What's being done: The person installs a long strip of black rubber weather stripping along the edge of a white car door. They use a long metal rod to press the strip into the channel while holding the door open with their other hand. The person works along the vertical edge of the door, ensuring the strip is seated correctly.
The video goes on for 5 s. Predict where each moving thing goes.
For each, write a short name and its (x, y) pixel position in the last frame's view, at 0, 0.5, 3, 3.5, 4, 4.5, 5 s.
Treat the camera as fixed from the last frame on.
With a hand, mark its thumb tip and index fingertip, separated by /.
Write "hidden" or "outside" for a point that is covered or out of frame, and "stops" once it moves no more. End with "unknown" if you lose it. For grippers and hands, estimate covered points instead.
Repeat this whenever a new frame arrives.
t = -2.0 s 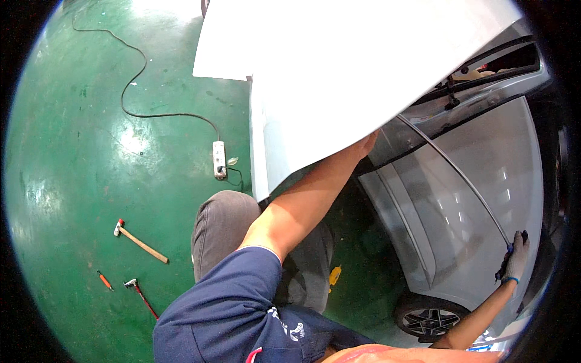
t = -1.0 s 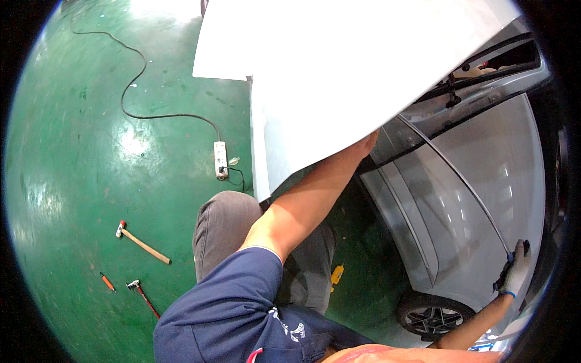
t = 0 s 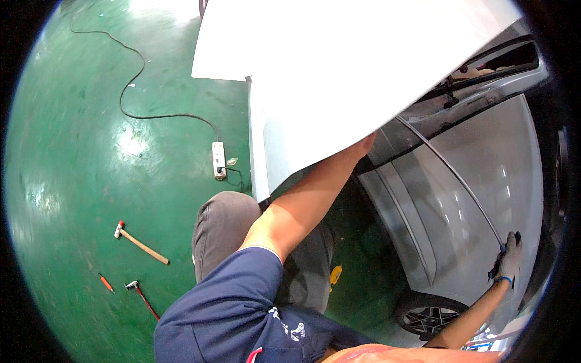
long metal rod with dark handle: (454, 172) (454, 174) (407, 213) (392, 216) (394, 220) (406, 204) (441, 183)
right hand: (515, 239)/(518, 237) (516, 239)/(516, 237) (514, 251)/(501, 245) (508, 255)/(493, 255) (507, 253)/(491, 251) (521, 254)/(508, 249) (510, 292)/(504, 281)

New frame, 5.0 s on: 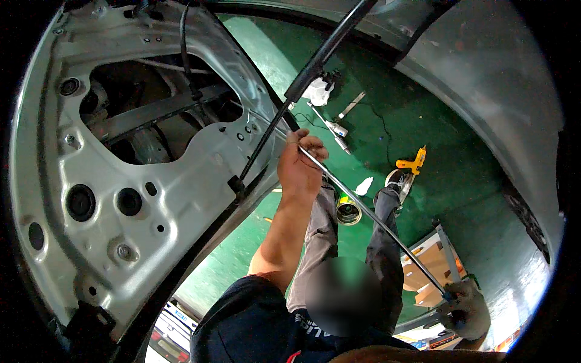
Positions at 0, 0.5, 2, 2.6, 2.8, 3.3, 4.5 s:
long metal rod with dark handle: (350, 193) (340, 180) (322, 160) (331, 161) (344, 157) (321, 149) (291, 140)
left hand: (287, 138)/(306, 135) (315, 149)/(329, 157) (327, 149)/(334, 158) (326, 146)/(341, 154) (328, 143)/(343, 152) (314, 138)/(328, 144) (279, 124)/(288, 121)
right hand: (445, 321)/(442, 306) (428, 271)/(430, 257) (374, 208)/(377, 198) (375, 199)/(381, 188) (366, 198)/(368, 197) (373, 178)/(374, 174) (335, 173)/(337, 174)

